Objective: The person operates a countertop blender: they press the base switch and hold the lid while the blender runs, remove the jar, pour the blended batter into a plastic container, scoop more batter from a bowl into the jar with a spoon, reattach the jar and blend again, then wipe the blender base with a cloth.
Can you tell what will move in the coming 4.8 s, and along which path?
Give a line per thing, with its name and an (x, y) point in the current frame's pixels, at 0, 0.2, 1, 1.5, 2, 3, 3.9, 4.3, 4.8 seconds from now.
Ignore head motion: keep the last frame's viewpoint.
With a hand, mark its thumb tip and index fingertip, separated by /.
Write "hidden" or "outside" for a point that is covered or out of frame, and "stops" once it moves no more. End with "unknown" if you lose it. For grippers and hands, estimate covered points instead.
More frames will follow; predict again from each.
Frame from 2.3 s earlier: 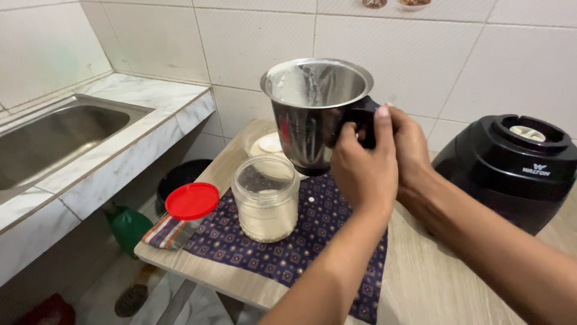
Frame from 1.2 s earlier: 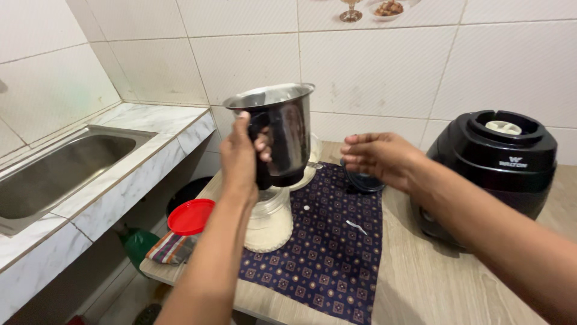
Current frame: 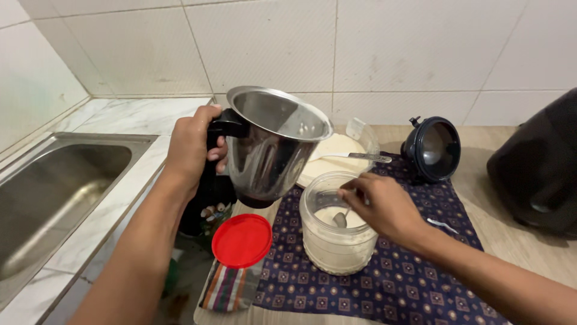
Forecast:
steel blender jar with black handle: (270, 146) (278, 144) (292, 163) (297, 162) (305, 163) (325, 164) stops
small metal spoon: (345, 213) (352, 210) (385, 183) (363, 143) (346, 151) (348, 170) (336, 161) (355, 181) (347, 176)
left hand: (216, 107)/(216, 138) (233, 102)/(227, 140) (270, 121)/(256, 141) (282, 116)/(263, 134) (296, 118)/(276, 134) (302, 138)/(284, 146) (299, 147)/(280, 155) (304, 147)/(285, 156) (305, 149)/(286, 157)
right hand: (340, 195)/(344, 192) (357, 193)/(363, 186) (414, 147)/(405, 165) (392, 138)/(385, 137) (351, 155)/(358, 152) (373, 177)/(381, 172) (362, 171)/(351, 157) (389, 189)/(387, 183) (374, 185)/(373, 177)

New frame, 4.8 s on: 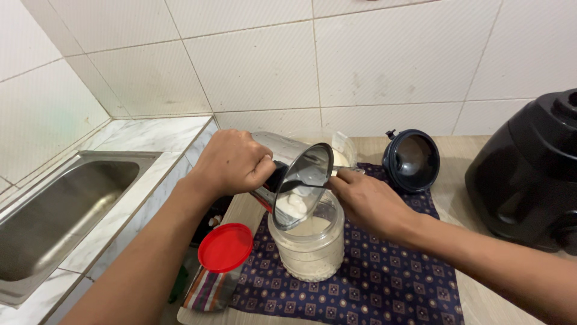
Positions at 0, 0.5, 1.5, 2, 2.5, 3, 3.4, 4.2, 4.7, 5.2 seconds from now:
small metal spoon: (312, 185) (330, 200) (303, 173) (318, 180) (314, 171) (315, 170) (319, 180) (306, 168) (307, 185) (298, 161)
left hand: (265, 161)/(249, 169) (265, 161)/(249, 169) (266, 163)/(251, 170) (265, 166)/(249, 174) (262, 170)/(247, 175) (262, 168)/(247, 176) (261, 169)/(246, 176) (258, 173)/(242, 179) (255, 173)/(242, 180) (243, 160)/(245, 164)
right hand: (337, 194)/(338, 186) (360, 208)/(360, 197) (320, 182)/(303, 169) (344, 184)/(330, 182) (343, 181)/(321, 172) (354, 184)/(324, 165) (367, 191)/(336, 178) (331, 179)/(322, 167) (346, 191)/(316, 180) (318, 172)/(307, 158)

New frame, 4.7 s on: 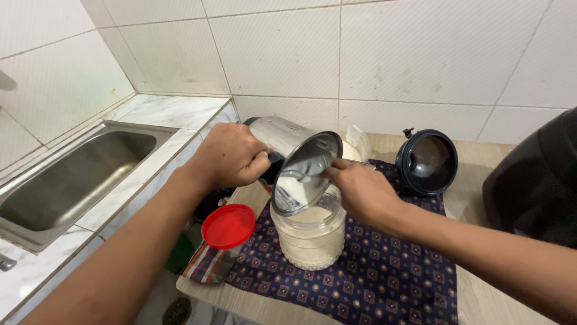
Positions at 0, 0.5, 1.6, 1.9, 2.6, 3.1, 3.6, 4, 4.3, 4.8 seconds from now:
small metal spoon: (312, 174) (305, 150) (290, 156) (298, 157) (316, 170) (332, 189) (305, 165) (318, 178) (328, 189) (318, 175)
left hand: (260, 157)/(248, 162) (251, 143)/(253, 148) (240, 137)/(244, 145) (244, 139)/(249, 145) (260, 156)/(250, 163) (260, 159)/(249, 166) (265, 160)/(251, 166) stops
right hand: (350, 185)/(321, 171) (324, 163)/(315, 148) (316, 171)/(300, 157) (318, 166)/(305, 158) (347, 172)/(318, 170) (389, 201)/(349, 186) (325, 178)/(300, 159) (354, 189)/(326, 176) (380, 206)/(346, 190) (355, 193)/(326, 169)

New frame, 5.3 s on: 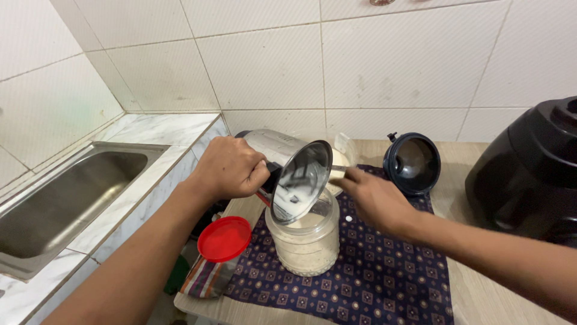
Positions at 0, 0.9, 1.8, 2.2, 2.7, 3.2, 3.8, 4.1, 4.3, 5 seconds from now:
small metal spoon: (319, 182) (306, 168) (308, 175) (309, 178) (326, 187) (306, 179) (327, 200) (327, 198) (310, 180) (328, 200)
right hand: (355, 193)/(333, 176) (324, 185)/(320, 170) (337, 187)/(323, 172) (344, 187)/(315, 173) (367, 202)/(348, 189) (322, 189)/(311, 181) (358, 208)/(343, 198) (361, 205)/(348, 195) (334, 187)/(323, 179) (361, 201)/(346, 197)

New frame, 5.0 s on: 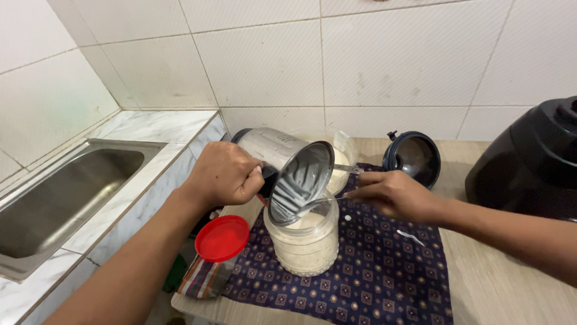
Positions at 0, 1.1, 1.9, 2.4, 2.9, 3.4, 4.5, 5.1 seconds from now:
steel blender jar with black handle: (286, 172) (282, 171) (276, 171) (271, 170) (270, 168) (259, 172) (249, 155) (256, 147)
small metal spoon: (326, 199) (306, 167) (332, 189) (325, 191) (331, 201) (350, 177) (334, 180) (321, 193)
left hand: (254, 172)/(249, 179) (257, 175)/(246, 181) (259, 168)/(241, 175) (254, 169)/(238, 175) (251, 167)/(236, 177) (239, 158)/(230, 168) (239, 155)/(228, 168) (245, 148)/(235, 160)
right hand: (360, 200)/(344, 196) (337, 175)/(312, 164) (352, 205)/(339, 188) (337, 203)/(332, 192) (352, 218)/(344, 208) (370, 206)/(364, 193) (351, 198)/(350, 192) (340, 202)/(336, 195)

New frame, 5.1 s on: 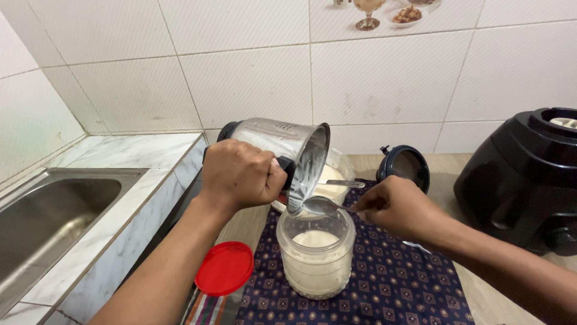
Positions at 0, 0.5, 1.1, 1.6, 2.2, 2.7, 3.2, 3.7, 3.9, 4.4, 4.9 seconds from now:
steel blender jar with black handle: (280, 161) (278, 160) (266, 140) (255, 142) (255, 141) (291, 118) (398, 115) (463, 109) (485, 75) outside outside
small metal spoon: (335, 207) (336, 203) (318, 224) (309, 239) (317, 244) (311, 248) stops
left hand: (270, 161)/(257, 175) (263, 157)/(252, 171) (203, 134)/(211, 154) (179, 143)/(204, 168) (175, 143)/(201, 167) (224, 111)/(258, 139) (405, 82)/(424, 114) (554, 85)/(541, 96) outside/(544, 69) outside/(516, 26) outside/(561, 80)
right hand: (361, 214)/(355, 207) (368, 213)/(359, 205) (334, 213)/(333, 212) (309, 235)/(309, 226) (311, 262)/(305, 236) (349, 135)/(329, 164) (433, 76)/(405, 110) (541, 58)/(503, 91) outside/(548, 56) outside outside

